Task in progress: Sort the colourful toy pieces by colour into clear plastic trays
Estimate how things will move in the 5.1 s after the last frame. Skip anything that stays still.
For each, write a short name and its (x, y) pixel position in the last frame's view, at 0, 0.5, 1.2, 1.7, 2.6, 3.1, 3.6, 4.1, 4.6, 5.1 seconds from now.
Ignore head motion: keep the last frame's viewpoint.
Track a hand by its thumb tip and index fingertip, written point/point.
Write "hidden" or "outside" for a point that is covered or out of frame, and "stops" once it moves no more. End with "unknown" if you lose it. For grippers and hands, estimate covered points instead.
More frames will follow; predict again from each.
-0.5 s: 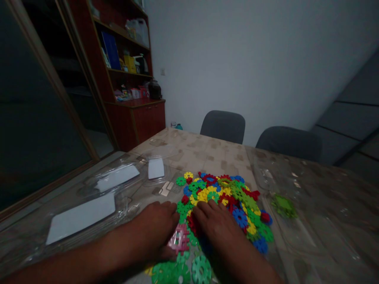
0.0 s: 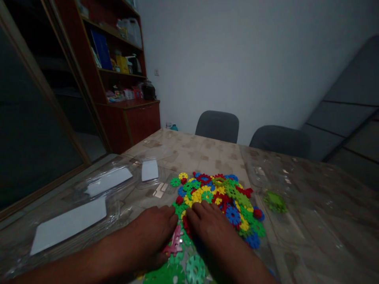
bunch of red toy pieces: (187, 224) (248, 228) (317, 215) stops
bunch of red lattice toy pieces: (175, 241) (203, 227) (242, 209) (307, 211) (324, 220) stops
bunch of green toy gears: (168, 274) (168, 274) (168, 274) (168, 274) (168, 274) (168, 274) (168, 274) (176, 263) (176, 271) (180, 271)
right hand: (191, 225)/(188, 219) (257, 243)/(244, 216) (329, 222)/(311, 208) (331, 206)/(314, 201) (326, 214)/(328, 210) outside/(267, 283) unknown

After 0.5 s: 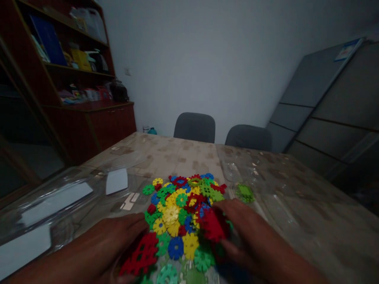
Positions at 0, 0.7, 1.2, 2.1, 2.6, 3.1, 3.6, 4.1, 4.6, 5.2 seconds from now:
bunch of red toy pieces: (213, 225) (275, 199) stops
bunch of red lattice toy pieces: (177, 234) (214, 206) (267, 197) (281, 202) stops
bunch of green toy gears: outside outside outside outside outside outside (144, 281) outside outside outside
right hand: (225, 237)/(213, 213) (285, 203)/(273, 194) (279, 191)/(271, 188) (283, 197)/(284, 194) outside/(236, 273) unknown

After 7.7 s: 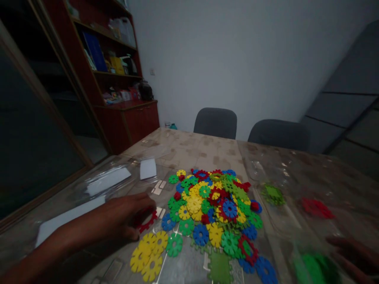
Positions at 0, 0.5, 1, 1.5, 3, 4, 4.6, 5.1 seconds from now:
red square frame toy pieces: hidden (157, 220) (160, 214) (174, 219) (218, 199) (203, 217) (198, 220) (248, 213)

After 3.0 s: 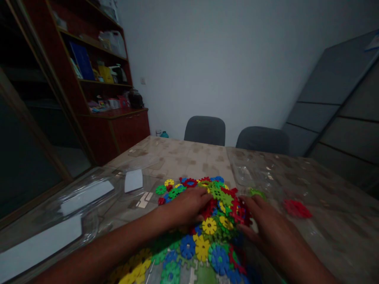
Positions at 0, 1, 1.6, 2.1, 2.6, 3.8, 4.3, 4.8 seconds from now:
red square frame toy pieces: (207, 208) (192, 229) (186, 232) (232, 221) (314, 212) (312, 234) stops
left hand: (202, 219)/(212, 204) (174, 229)/(188, 205) (173, 220)/(184, 204) (170, 217)/(182, 203) (170, 218)/(180, 203) (177, 225)/(182, 226) (165, 224)/(161, 229) (164, 223)/(161, 225)
right hand: (244, 224)/(236, 204) (197, 244)/(192, 221) (186, 242)/(186, 222) (231, 233)/(227, 198) (315, 216)/(313, 216) unknown

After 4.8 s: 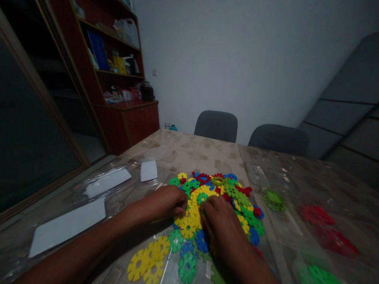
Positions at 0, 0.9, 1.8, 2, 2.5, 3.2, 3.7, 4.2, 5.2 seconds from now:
bunch of yellow toy gears: (149, 260) (149, 260) (148, 259) (148, 258) (153, 254) (150, 270) (146, 276) (145, 243) (145, 233)
small stack of yellow toy gears: (195, 217) (196, 217) (190, 223) (185, 237) (185, 239) (185, 242) (183, 242) (185, 243) (168, 233)
left hand: (179, 214)/(176, 216) (171, 225)/(173, 234) (126, 278)/(146, 250) (140, 272)/(148, 257) (146, 267)/(160, 238) outside/(165, 255) outside/(147, 266) (144, 251)/(151, 240) (149, 238)/(150, 238)
right hand: (204, 214)/(200, 214) (199, 226)/(199, 214) (195, 224)/(193, 227) (188, 239)/(184, 242) (185, 253)/(185, 235) (189, 251)/(185, 233) (191, 253)/(185, 238) (192, 255)/(186, 236) (169, 243)/(168, 230)

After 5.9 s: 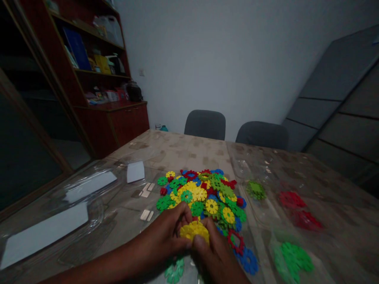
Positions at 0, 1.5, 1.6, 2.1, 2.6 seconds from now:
bunch of yellow toy gears: (194, 232) (238, 167) stops
small stack of yellow toy gears: (198, 231) (238, 170) stops
left hand: (190, 245)/(187, 228) (175, 202)/(180, 209) (182, 221)/(190, 218) (186, 247)/(194, 232) (184, 249)/(196, 236)
right hand: (195, 232)/(192, 234) (233, 220)/(232, 222) unknown

